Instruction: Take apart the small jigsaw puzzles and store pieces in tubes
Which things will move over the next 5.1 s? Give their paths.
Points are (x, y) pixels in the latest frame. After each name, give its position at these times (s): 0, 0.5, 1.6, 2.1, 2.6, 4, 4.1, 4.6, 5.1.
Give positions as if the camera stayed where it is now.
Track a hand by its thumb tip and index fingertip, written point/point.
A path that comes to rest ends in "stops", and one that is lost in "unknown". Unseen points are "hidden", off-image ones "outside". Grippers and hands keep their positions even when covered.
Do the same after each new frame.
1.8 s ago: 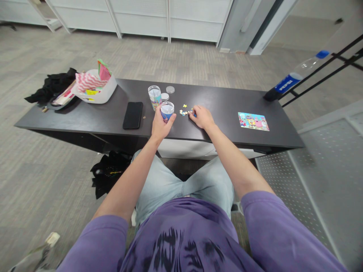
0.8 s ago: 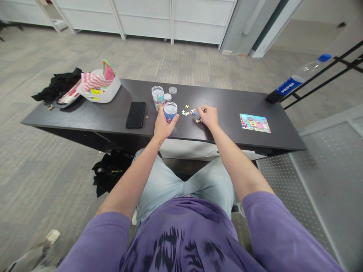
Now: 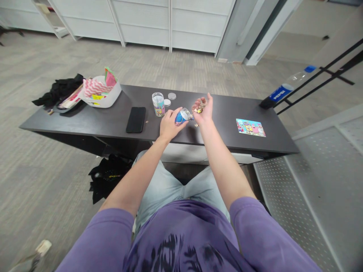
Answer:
blue puzzle tube: (183, 116) (182, 116) (178, 114) (177, 114) (177, 114) (175, 113) stops
handful of puzzle pieces: (199, 109) (192, 107) hidden hidden hidden hidden hidden hidden hidden
pile of loose puzzle pieces: (191, 120) (191, 120) (191, 120) (191, 120) (191, 120) hidden hidden (192, 123) (198, 127)
left hand: (186, 122)/(181, 109) (184, 122)/(181, 108) (184, 114)/(178, 107) (183, 114)/(177, 107) (185, 116)/(174, 107) (181, 113)/(175, 107) stops
right hand: (213, 85)/(204, 99) (205, 80)/(196, 97) (197, 127)/(203, 123) (197, 126)/(203, 125) (199, 129)/(205, 127) (176, 121)/(175, 117) (180, 121)/(177, 121) (183, 126)/(185, 118) (197, 116)/(194, 116)

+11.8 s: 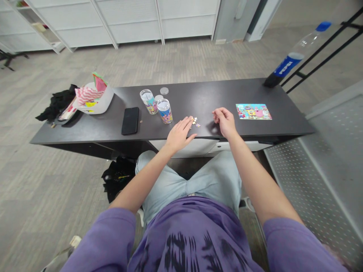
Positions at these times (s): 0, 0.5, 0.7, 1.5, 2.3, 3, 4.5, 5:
pile of loose puzzle pieces: (195, 122) (194, 121) (194, 121) (194, 121) (194, 121) (194, 121) (193, 123) (188, 136)
left hand: (195, 134)/(197, 124) (189, 142)/(190, 136) (189, 143)/(189, 137) (173, 111)/(176, 104) (161, 103)/(161, 98) (186, 137)/(187, 132) (199, 139)/(201, 130) (192, 143)/(192, 138)

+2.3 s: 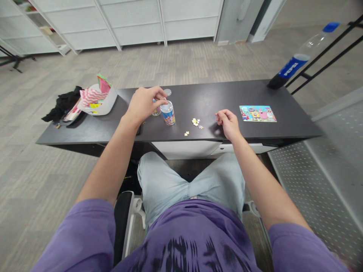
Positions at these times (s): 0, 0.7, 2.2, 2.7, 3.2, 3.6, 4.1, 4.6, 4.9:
pile of loose puzzle pieces: (197, 123) (197, 123) (196, 125) (190, 138) (189, 139) (190, 130) (165, 97) (169, 100) hidden
left hand: (164, 105)/(165, 100) (189, 139)/(189, 133) (202, 141)/(203, 131) (194, 145)/(195, 140) (192, 144)/(191, 139) (192, 133)/(193, 131) (163, 98)/(167, 96) (170, 100)/(171, 98) (169, 99)/(168, 99)

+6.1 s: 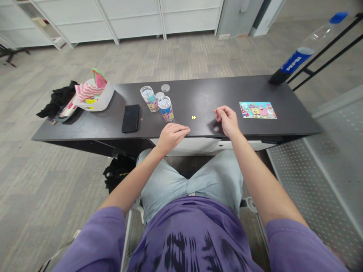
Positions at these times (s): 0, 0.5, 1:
left hand: (190, 134)/(190, 131) (199, 132)/(199, 125) (191, 135)/(190, 133)

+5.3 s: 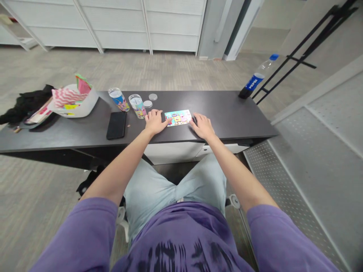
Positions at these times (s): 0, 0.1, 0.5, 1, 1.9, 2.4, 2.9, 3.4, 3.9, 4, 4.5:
small strip of puzzle pieces: hidden hidden (168, 116) (169, 111) (168, 105) stops
small clump of puzzle pieces: hidden hidden hidden (168, 120) (167, 117) (164, 120) (164, 121) (164, 111) (165, 112) (165, 113) hidden

